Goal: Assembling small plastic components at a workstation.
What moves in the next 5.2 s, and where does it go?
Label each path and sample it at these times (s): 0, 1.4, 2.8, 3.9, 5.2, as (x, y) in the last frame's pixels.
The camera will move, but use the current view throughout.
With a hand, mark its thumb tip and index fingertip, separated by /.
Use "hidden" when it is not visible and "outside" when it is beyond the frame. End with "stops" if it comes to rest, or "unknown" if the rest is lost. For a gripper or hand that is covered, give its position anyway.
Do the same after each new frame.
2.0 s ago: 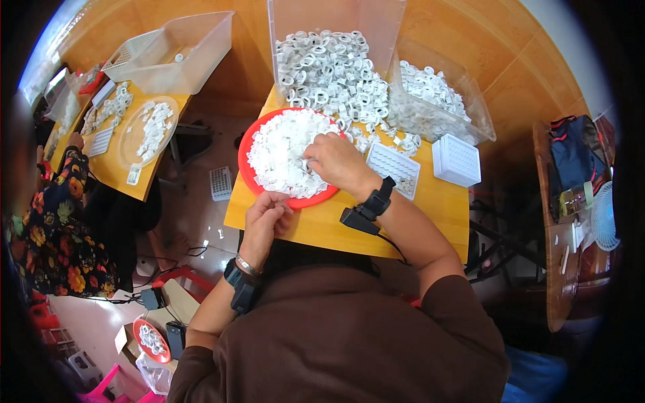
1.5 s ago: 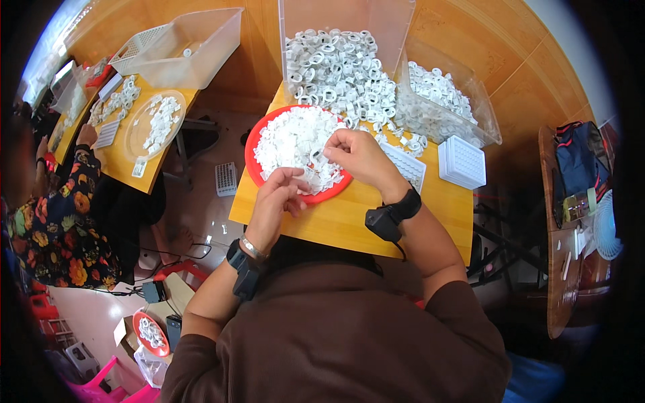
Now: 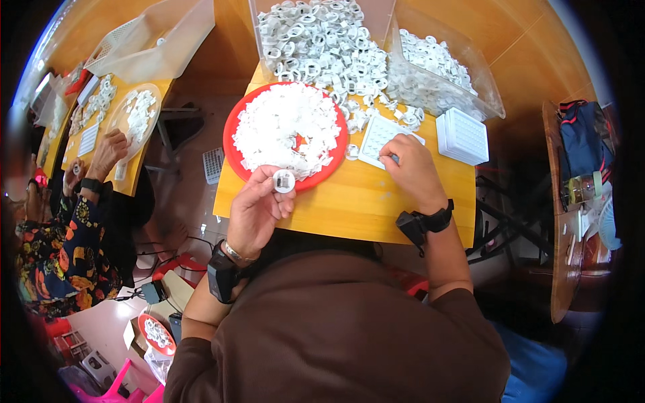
round white plastic housing: (284, 181) (294, 188) (298, 190) (297, 196) (303, 197)
left hand: (268, 178)/(280, 175) (283, 186)/(290, 184) (283, 182)/(294, 185) (285, 189)/(294, 189) (291, 192)/(302, 190)
right hand: (385, 157)/(387, 157) (307, 202)/(309, 201) (312, 193)/(319, 192) (309, 198)/(313, 196) (315, 196)/(320, 197)

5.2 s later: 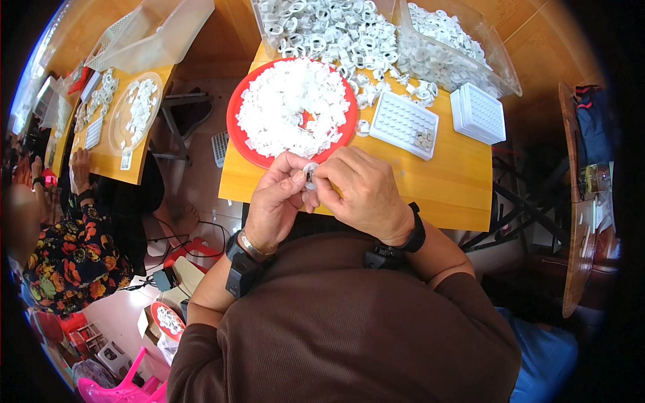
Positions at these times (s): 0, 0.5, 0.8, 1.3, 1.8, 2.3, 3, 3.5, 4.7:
round white plastic housing: (310, 176) (312, 180) (309, 176) (311, 190) (279, 200) (240, 208) (202, 227) (202, 232) (204, 245)
left hand: (298, 171)/(309, 169) (299, 174)/(311, 173) (290, 167)/(305, 170) (294, 185)/(307, 184) (257, 197)/(270, 186) (214, 209)/(232, 202) (181, 234)/(198, 220) (178, 233)/(195, 226) (179, 243)/(199, 235)
right hand: (323, 175)/(328, 175) (317, 177)/(328, 179) (354, 154)/(355, 154) (430, 133)/(432, 129) (409, 132)/(410, 131) (406, 135)/(407, 134) (407, 127)/(410, 120) (409, 123)/(411, 119) (406, 110)/(408, 106)

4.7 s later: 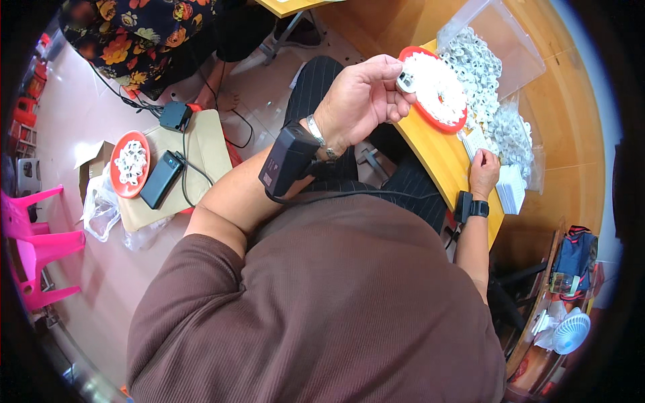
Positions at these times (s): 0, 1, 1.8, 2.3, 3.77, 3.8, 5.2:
round white plastic housing: (406, 82) (451, 110) (501, 125) (504, 127) (481, 137) (481, 137) (435, 111)
left hand: (391, 61)/(408, 74) (446, 93)/(451, 100) (499, 114)/(499, 120) (503, 119)/(502, 123) (481, 130)/(483, 136) (481, 130)/(482, 136) (431, 99)/(432, 105)
right hand: (480, 152)/(481, 151) (488, 155)/(488, 151) (502, 135)/(510, 131) (505, 137)/(511, 135) (481, 141)/(481, 142) (482, 140)/(481, 142) (445, 106)/(444, 110)

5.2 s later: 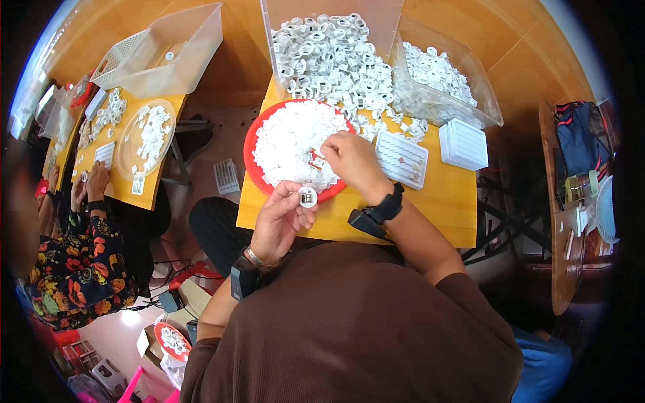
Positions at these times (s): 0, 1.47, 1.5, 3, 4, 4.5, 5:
round white plastic housing: (307, 197) (358, 202) (358, 202) (348, 191) (353, 195) (351, 198) (354, 187)
small white plastic cover: (319, 153) (352, 176) (351, 176) (362, 174) (356, 190) (353, 195) (355, 184)
left hand: (293, 193)/(301, 192) (347, 192)/(355, 191) (347, 192)/(354, 191) (336, 183)/(345, 183) (339, 181)/(346, 182) (341, 185)/(347, 188) (342, 191)/(352, 179)
right hand: (325, 151)/(329, 153) (357, 179)/(351, 172) (357, 179)/(351, 172) (372, 171)/(370, 159) (365, 190)/(360, 181) (362, 192)/(358, 187) (358, 190)/(363, 183)

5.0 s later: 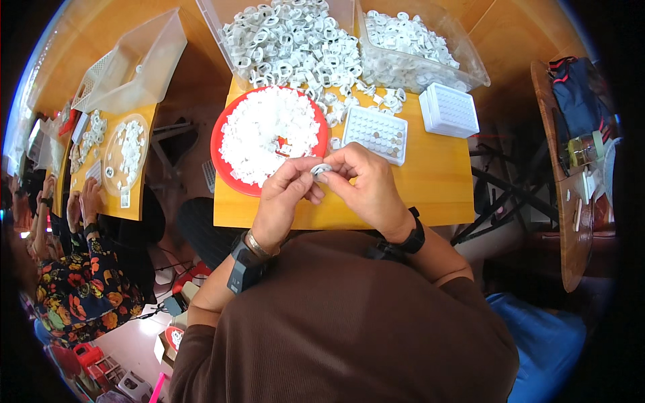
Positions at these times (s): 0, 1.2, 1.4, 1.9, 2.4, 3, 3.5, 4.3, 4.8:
left hand: (308, 177)/(319, 162) (318, 197)/(325, 164) (317, 201)/(328, 169) (322, 200)/(332, 170) (311, 193)/(322, 167) (289, 192)/(295, 153) (189, 190)/(186, 172) (216, 177)/(207, 166) (221, 178)/(208, 166)
right hand: (325, 174)/(329, 165) (328, 178)/(334, 173) (328, 180)/(334, 177) (330, 182)/(335, 175) (323, 186)/(322, 177) (318, 160)/(319, 155) (480, 94)/(487, 85) (449, 172)/(466, 169) (453, 172)/(469, 168)

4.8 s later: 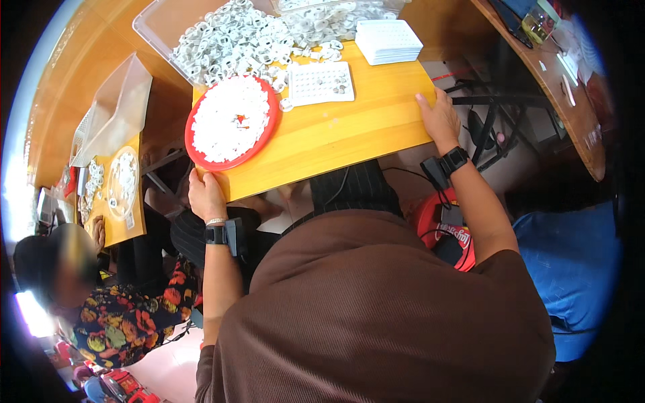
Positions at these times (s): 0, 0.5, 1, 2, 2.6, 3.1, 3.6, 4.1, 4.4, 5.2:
left hand: (204, 173)/(193, 169) (201, 173)/(191, 168) (205, 172)/(194, 168) (215, 172)/(205, 166) (214, 171)/(206, 167) (211, 171)/(203, 166) (211, 170)/(204, 166) (214, 170)/(205, 166) stops

